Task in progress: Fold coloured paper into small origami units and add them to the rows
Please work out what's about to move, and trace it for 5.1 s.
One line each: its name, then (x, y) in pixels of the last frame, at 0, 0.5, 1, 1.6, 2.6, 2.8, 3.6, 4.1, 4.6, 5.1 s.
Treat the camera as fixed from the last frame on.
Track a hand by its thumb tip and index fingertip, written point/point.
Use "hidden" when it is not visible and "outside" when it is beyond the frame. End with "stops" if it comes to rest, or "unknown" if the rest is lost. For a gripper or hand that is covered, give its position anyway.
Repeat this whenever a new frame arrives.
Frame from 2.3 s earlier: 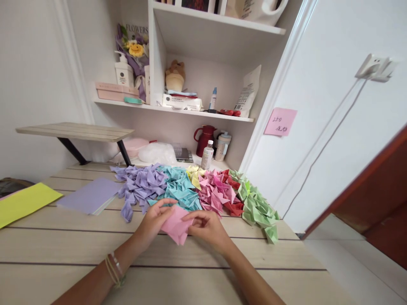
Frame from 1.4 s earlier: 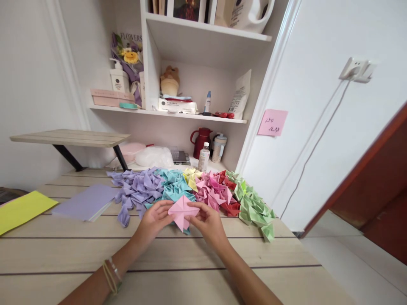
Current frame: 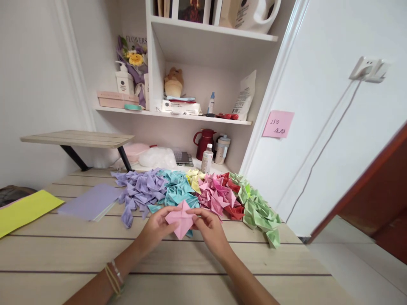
left hand: (179, 223)/(179, 211) (178, 219)/(180, 215) (178, 220)/(179, 215) (179, 221)/(180, 208) (181, 222)/(179, 215) (181, 223)/(179, 217) (178, 221)/(179, 222) (180, 223)/(182, 221) (181, 226)/(183, 215) (179, 223)/(182, 217)
right hand: (193, 217)/(187, 213) (189, 223)/(183, 217) (187, 223)/(183, 220) (190, 221)/(185, 216) (188, 220)/(189, 214) (189, 218)/(192, 215) (188, 223)/(187, 219) (190, 219)/(188, 217) (189, 226)/(187, 214) (186, 228)/(184, 217)

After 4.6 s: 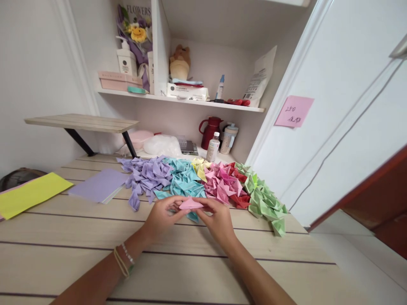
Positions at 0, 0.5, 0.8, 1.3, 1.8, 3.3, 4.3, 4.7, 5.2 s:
yellow origami paper: (32, 192) (32, 192) (32, 192) (32, 192) (32, 192) (32, 192) (32, 192) outside (68, 152)
left hand: (187, 211)/(189, 201) (185, 208)/(188, 202) (185, 210)/(188, 202) (187, 208)/(188, 199) (186, 208)/(190, 210) (183, 202)/(174, 192) unknown
right hand: (194, 211)/(193, 200) (192, 213)/(190, 202) (196, 212)/(188, 201) (198, 206)/(198, 202) (194, 209)/(192, 206) (196, 207)/(197, 205) (59, 208)/(52, 201) outside (120, 151)/(120, 148)

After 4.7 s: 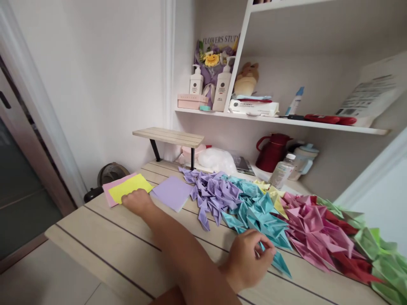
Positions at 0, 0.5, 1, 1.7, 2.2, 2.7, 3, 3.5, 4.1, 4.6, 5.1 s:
yellow origami paper: (130, 186) (189, 169) (266, 236) (266, 214) (248, 209) (257, 215) (264, 230) (258, 216) (263, 231) (264, 236) (262, 256)
left hand: (273, 254)/(276, 254) (264, 234)/(263, 235) (264, 225)/(260, 215) (255, 218)/(257, 225) (259, 219)/(249, 210) (276, 238)/(267, 232) (274, 239)/(267, 227) (267, 234)/(262, 227) (266, 229)/(259, 228) (267, 232)/(262, 234) (273, 239)/(263, 232)
right hand: (117, 201)/(119, 191) (209, 166)/(205, 162) unknown

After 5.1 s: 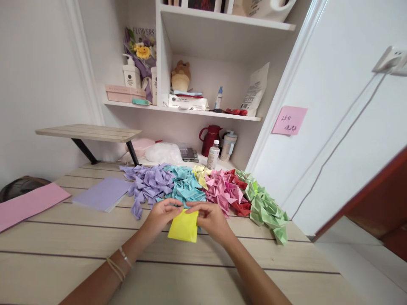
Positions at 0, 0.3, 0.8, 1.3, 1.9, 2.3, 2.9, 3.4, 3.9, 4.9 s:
yellow origami paper: (184, 226) (187, 211) (187, 212) (182, 206) (181, 201) (182, 209) (183, 214) (180, 210) (179, 202) (186, 211)
left hand: (183, 209)/(181, 207) (180, 208)/(178, 206) (181, 208)/(180, 203) (183, 210)/(182, 204) (179, 206)/(176, 199) (179, 203)/(175, 202) (183, 210)/(180, 208) (180, 206)/(182, 208) (182, 207)/(182, 203) (181, 211)/(183, 205)
right hand: (191, 219)/(186, 213) (192, 212)/(192, 208) (195, 204)/(196, 203) (192, 211)/(187, 204) (191, 211)/(186, 203) (192, 207)/(186, 219) (188, 214)/(185, 211) (188, 213)/(182, 208) (189, 211)/(183, 207) (195, 210)/(189, 204)

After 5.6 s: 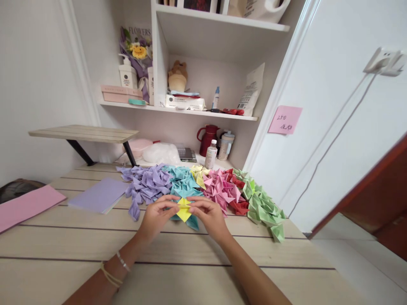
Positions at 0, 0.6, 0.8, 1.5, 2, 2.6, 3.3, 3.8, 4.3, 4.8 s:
right hand: (190, 210)/(188, 208) (188, 208)/(190, 205) (188, 208)/(189, 203) (187, 215)/(184, 205) (187, 214)/(188, 205) (190, 210)/(184, 205) (187, 211)/(184, 204) (189, 214)/(181, 201) (189, 211)/(191, 210) (187, 212)/(184, 211)

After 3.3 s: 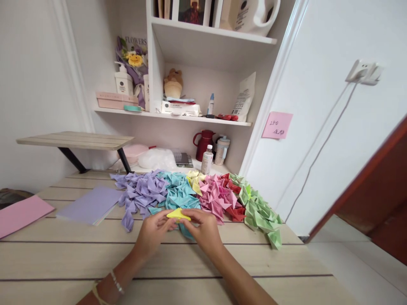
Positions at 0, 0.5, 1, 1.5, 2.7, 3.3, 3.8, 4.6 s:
yellow origami paper: (178, 215) (177, 219) (178, 219) (180, 224) stops
left hand: (176, 220)/(177, 210) (176, 223)/(180, 212) (177, 221)/(171, 219) (179, 223)/(177, 221) (176, 218)/(176, 216) (178, 222)/(182, 220) (180, 223)/(184, 218) (180, 235)/(177, 219)
right hand: (183, 221)/(180, 213) (185, 223)/(177, 210) (185, 220)/(187, 219) (183, 221)/(179, 220) (183, 223)/(182, 212) (184, 223)/(178, 218) (183, 224)/(179, 226) (181, 223)/(180, 227)

